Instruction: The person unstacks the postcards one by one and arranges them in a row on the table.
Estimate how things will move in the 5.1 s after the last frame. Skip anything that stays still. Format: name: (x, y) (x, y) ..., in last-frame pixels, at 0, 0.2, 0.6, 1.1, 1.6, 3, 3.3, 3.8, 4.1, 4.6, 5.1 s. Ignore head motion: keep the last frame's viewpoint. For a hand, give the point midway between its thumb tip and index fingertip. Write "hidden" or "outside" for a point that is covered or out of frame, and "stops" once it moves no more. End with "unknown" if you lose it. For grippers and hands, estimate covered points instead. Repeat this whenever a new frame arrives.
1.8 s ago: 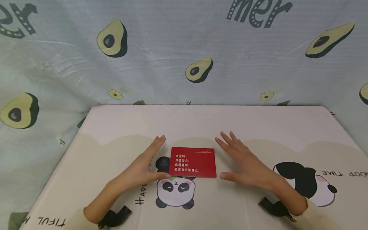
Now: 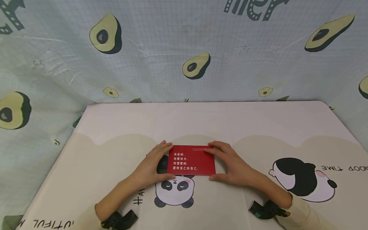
red postcard with small white text: (191, 160) (191, 160) (191, 159) (188, 155) (177, 147) (138, 122) (134, 118) (132, 118) (134, 118) stops
left hand: (172, 161) (171, 161) (171, 160) (170, 156) (160, 148) (130, 122) (126, 118) (124, 116) (124, 116) (125, 118) (126, 120)
right hand: (204, 164) (204, 164) (204, 163) (201, 160) (191, 154) (150, 127) (145, 123) stops

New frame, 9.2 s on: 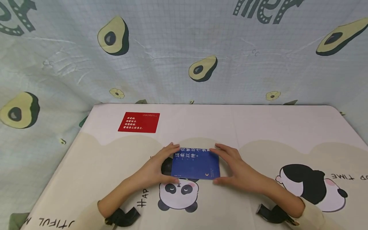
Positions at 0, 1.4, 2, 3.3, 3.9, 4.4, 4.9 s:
blue postcard with white text: (195, 164) (196, 163) (196, 162) (187, 129) (184, 124) stops
right hand: (209, 165) (210, 165) (210, 163) (202, 136) (197, 128) (195, 127) (193, 128)

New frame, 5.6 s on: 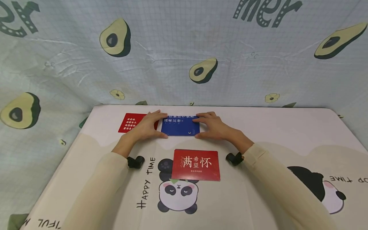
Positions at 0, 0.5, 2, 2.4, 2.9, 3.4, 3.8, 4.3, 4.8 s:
right hand: (192, 129) (192, 129) (192, 129) (192, 129) (192, 129) (193, 127) (194, 128) (199, 135) (206, 151)

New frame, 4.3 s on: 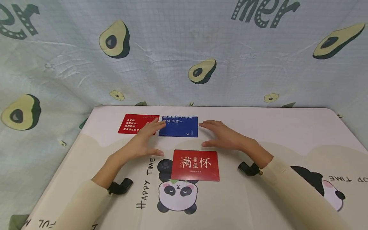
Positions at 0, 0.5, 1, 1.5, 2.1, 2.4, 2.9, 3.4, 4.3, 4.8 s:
red postcard with large white characters: (195, 165) (195, 165) (195, 165) (196, 165) (196, 165) (197, 166) (197, 164) (197, 162) (209, 143) (219, 131)
left hand: (163, 139) (171, 156) (177, 162) (177, 163) (177, 163) (177, 163) (177, 162) (179, 163) (188, 143) (199, 132)
right hand: (199, 136) (205, 151) (208, 163) (209, 168) (209, 168) (209, 168) (209, 166) (208, 166) (222, 147) (231, 136)

